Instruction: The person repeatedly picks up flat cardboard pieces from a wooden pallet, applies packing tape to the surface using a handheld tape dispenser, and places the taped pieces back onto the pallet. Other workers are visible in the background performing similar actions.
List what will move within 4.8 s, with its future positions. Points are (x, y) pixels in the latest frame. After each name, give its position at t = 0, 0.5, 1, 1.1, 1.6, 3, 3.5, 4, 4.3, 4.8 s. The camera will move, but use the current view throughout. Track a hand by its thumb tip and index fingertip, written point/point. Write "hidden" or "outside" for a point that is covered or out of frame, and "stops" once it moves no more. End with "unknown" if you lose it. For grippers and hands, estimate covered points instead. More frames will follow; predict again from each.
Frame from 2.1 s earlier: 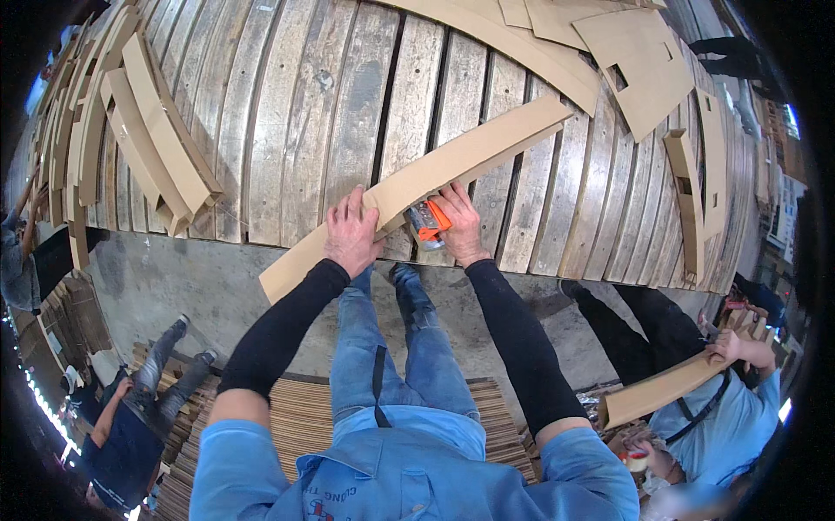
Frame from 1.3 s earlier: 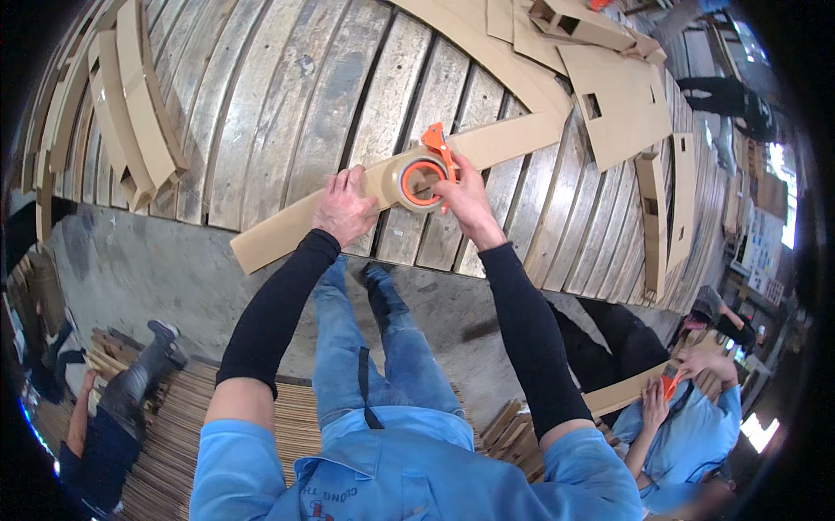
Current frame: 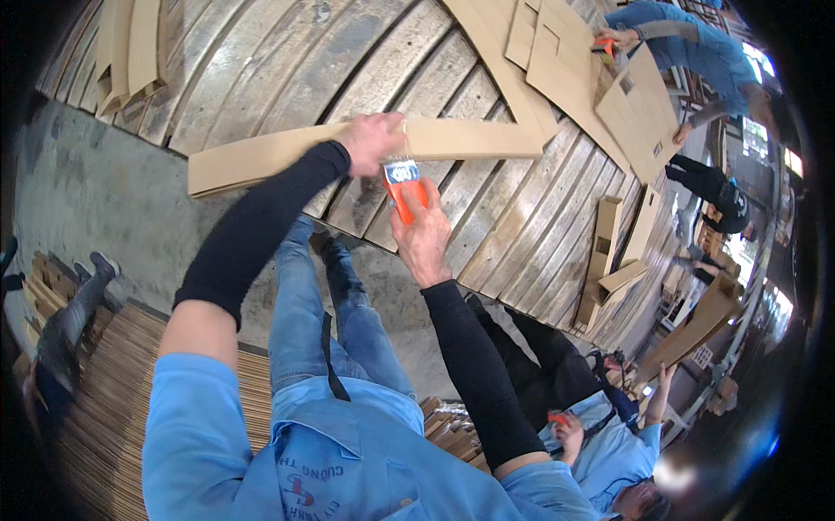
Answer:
orange tape dispenser: (406, 188) (390, 134) (413, 179) (411, 180) (407, 180) (501, 268) (545, 309) (524, 300) (489, 214) (498, 220)
folded cardboard sleeve: (359, 141) (371, 131) (389, 144) (388, 147) (396, 144) (301, 43) stops
creased cardboard piece with cutouts: (502, 65) (502, 65) (502, 65) (502, 65) (502, 65) (577, 43) (507, 213) (442, 202) (449, 199) (458, 229)
left hand: (375, 167)/(399, 138) (354, 159)/(360, 126) (375, 151)/(364, 131) (371, 151)/(365, 140) (396, 161)/(392, 138) outside/(504, 0) (474, 311)/(474, 303) (450, 234)/(432, 233) (462, 196)/(458, 170) (441, 241)/(430, 198)
right hand: (396, 211)/(404, 189) (386, 163)/(390, 139) (406, 207)/(414, 181) (403, 207)/(410, 181) (403, 196)/(405, 187) (507, 280)/(498, 264) (547, 318)/(542, 302) (526, 310)/(524, 294) (496, 227)/(494, 211) (501, 231)/(501, 213)

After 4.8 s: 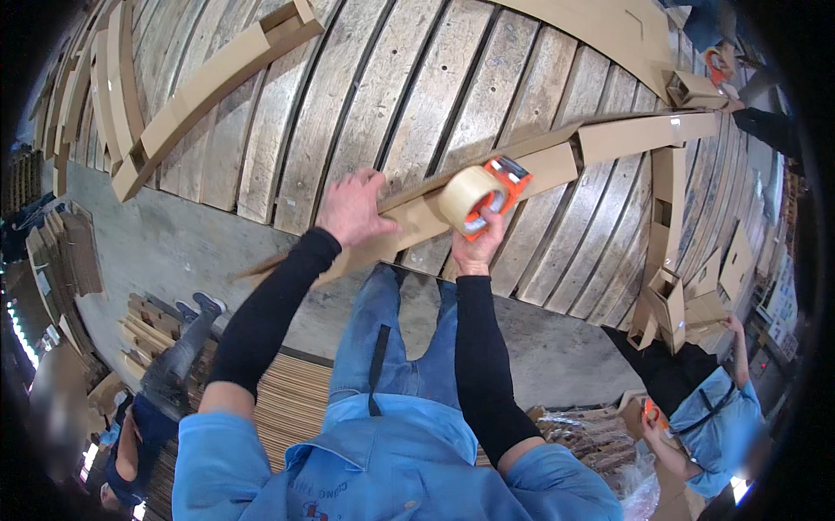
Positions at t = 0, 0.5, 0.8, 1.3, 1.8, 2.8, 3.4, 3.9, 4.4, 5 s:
orange tape dispenser: (483, 195) (521, 243) (523, 248) (475, 215) (516, 283) (513, 239) (508, 199) (532, 233) (528, 261) (554, 274)
creased cardboard piece with cutouts: (407, 215) (452, 224) (465, 236) (449, 246) (460, 228) (465, 224) (502, 229) (517, 245) (533, 246) (543, 215)
left hand: (399, 233)/(379, 185) (411, 252)/(412, 241) (446, 235)/(446, 230) (448, 227)/(449, 215) (446, 217)/(447, 203) (474, 221)/(491, 199) (481, 226)/(475, 205) (501, 221)/(484, 203) (506, 236)/(496, 216) (489, 217)/(497, 191)
right hand: (486, 210)/(488, 186) (520, 258)/(530, 233) (520, 265)/(537, 235) (478, 227)/(487, 219) (512, 300)/(522, 275) (512, 261)/(515, 236) (511, 223)/(512, 201) (529, 262)/(533, 233) (526, 285)/(530, 263) (557, 291)/(557, 274)

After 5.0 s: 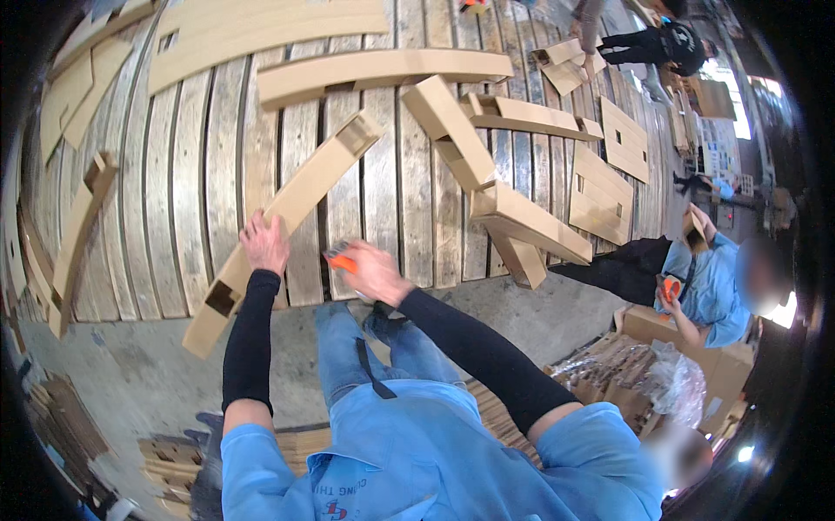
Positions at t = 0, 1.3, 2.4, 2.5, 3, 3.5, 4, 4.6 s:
orange tape dispenser: (342, 260) (504, 241) (520, 191) (533, 191) (569, 238) (503, 275) (445, 268) (467, 231)
creased cardboard piece with cutouts: (283, 219) (198, 205) stops
creased cardboard piece with cutouts: (261, 29) outside outside outside (475, 337) (412, 279) (378, 294) (366, 245)
left hand: (279, 242)/(271, 218) (304, 58)/(313, 40) outside (483, 18)/(485, 12) (473, 292)/(464, 284) (449, 270)/(435, 271) (395, 306)/(388, 296) (380, 269)/(375, 249)
right hand: (352, 274)/(348, 258) (492, 238)/(490, 226) (509, 182)/(505, 168) (521, 181)/(512, 168) (566, 231)/(565, 217) (500, 269)/(494, 246) (451, 264)/(444, 249) (471, 237)/(467, 222)

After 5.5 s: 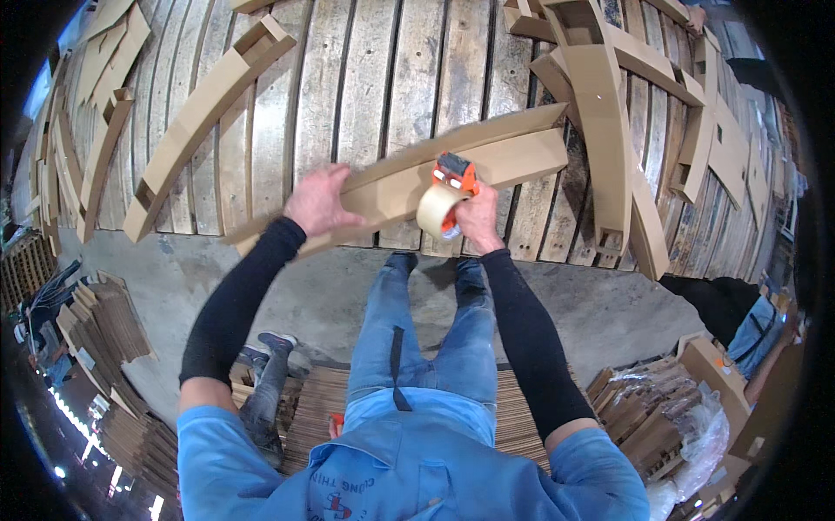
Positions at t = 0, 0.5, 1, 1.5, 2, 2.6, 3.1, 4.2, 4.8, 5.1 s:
orange tape dispenser: (447, 197) (508, 232) (525, 170) (477, 170) (512, 228) (511, 212) (531, 236) (597, 272) (644, 330) (673, 306)
creased cardboard piece with cutouts: (398, 185) (421, 206) (457, 197) (461, 197) (473, 202) (507, 210) (496, 201) (484, 166) (459, 139) (459, 139)
folded cardboard sleeve: (600, 124) (600, 124) (600, 124) (600, 124) (600, 124) (600, 124) (600, 124) (600, 124) (669, 170) (684, 164)
folded cardboard sleeve: (645, 215) (645, 215) (645, 215) (645, 215) (645, 215) (645, 215) (645, 215) (645, 215) (645, 215) (719, 229)
left hand: (360, 222)/(345, 175) (386, 244)/(384, 241) (450, 221)/(451, 216) (449, 213)/(450, 208) (449, 212)/(460, 197) (474, 206)/(463, 171) (468, 218)/(458, 188) (442, 190)/(435, 160) (615, 250)/(627, 230) (652, 261)/(663, 243)
right hand: (452, 195)/(449, 172) (495, 215)/(498, 184) (532, 189)/(543, 153) (476, 186)/(479, 167) (508, 249)/(509, 228) (511, 239)/(508, 216) (531, 260)/(527, 238) (601, 279)/(607, 258) (648, 337)/(643, 320) (673, 314)/(670, 295)

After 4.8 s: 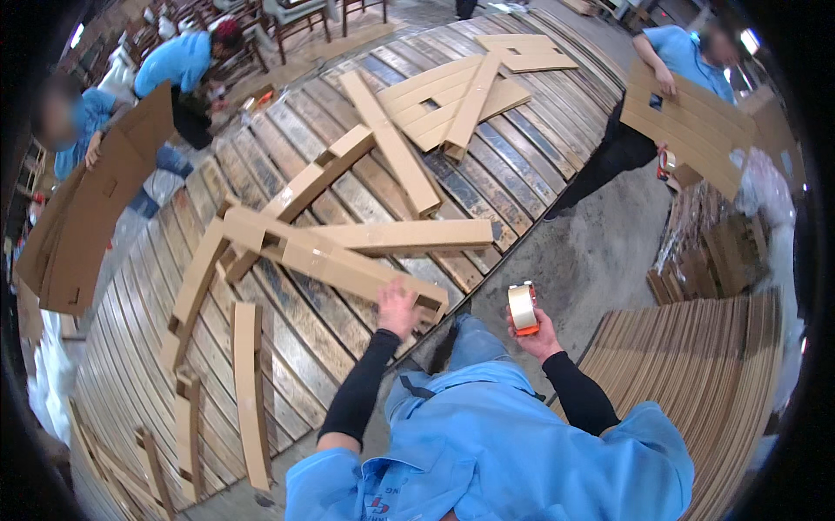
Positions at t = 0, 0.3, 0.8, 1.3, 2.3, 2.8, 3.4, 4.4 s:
orange tape dispenser: (523, 309) (530, 259) (551, 208) (558, 215) (539, 183) (557, 203) (560, 179) (531, 176)
creased cardboard piece with cutouts: (437, 102) (437, 102) (437, 102) (437, 102) (437, 102) (458, 99) (496, 156) (515, 175)
folded cardboard sleeve: (333, 264) (334, 246) stops
folded cardboard sleeve: (394, 237) (399, 235) (352, 296) (329, 328) stops
folded cardboard sleeve: (471, 103) (471, 103) (471, 103) (473, 99) (343, 181) stops
left hand: (418, 310)/(409, 291) (467, 267)/(461, 246) (426, 279)/(408, 277) (480, 136)/(460, 123) (448, 166)/(433, 152) (445, 146)/(439, 132) (475, 199)/(475, 200) (521, 197)/(504, 183)
right hand: (531, 309)/(515, 303) (534, 265)/(520, 255) (553, 208)/(545, 206) (560, 215)/(554, 212) (542, 183)/(536, 179) (560, 203)/(554, 198) (563, 180)/(555, 175) (532, 177)/(526, 170)

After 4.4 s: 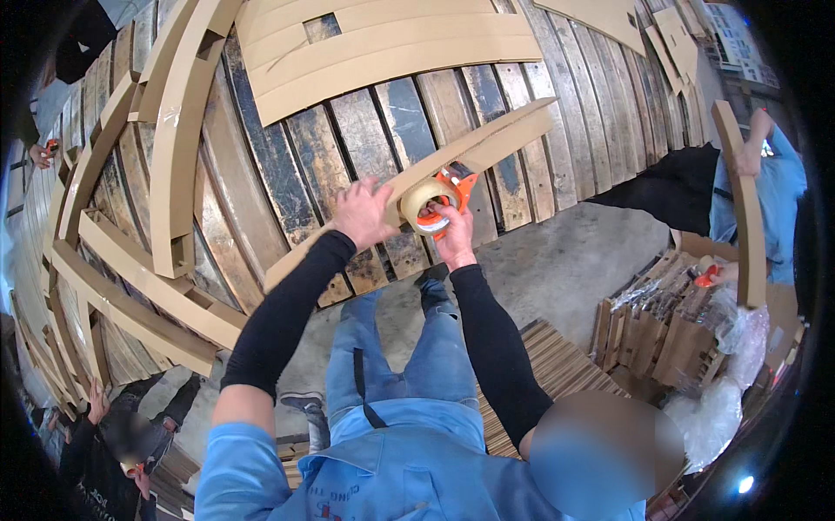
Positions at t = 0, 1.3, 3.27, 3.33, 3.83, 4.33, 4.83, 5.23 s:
orange tape dispenser: (437, 202) (459, 162) (478, 208) (475, 209) (453, 195) (502, 230) (476, 201) (473, 213)
creased cardboard piece with cutouts: (402, 193) (410, 219) (444, 230) (450, 232) (469, 233) (466, 235) (483, 217) (486, 211)
left hand: (395, 231)/(383, 193) (428, 211)/(423, 207) (451, 216)/(452, 178) (449, 220)/(447, 180) (465, 230)/(443, 211) (454, 217)/(428, 202) (442, 197)/(427, 184) (451, 195)/(428, 176)
right hand: (435, 207)/(438, 185) (464, 170)/(459, 136) (486, 229)/(478, 207) (483, 229)/(474, 206) (460, 210)/(457, 195) (509, 248)/(500, 229) (488, 229)/(478, 208) (481, 233)/(477, 222)

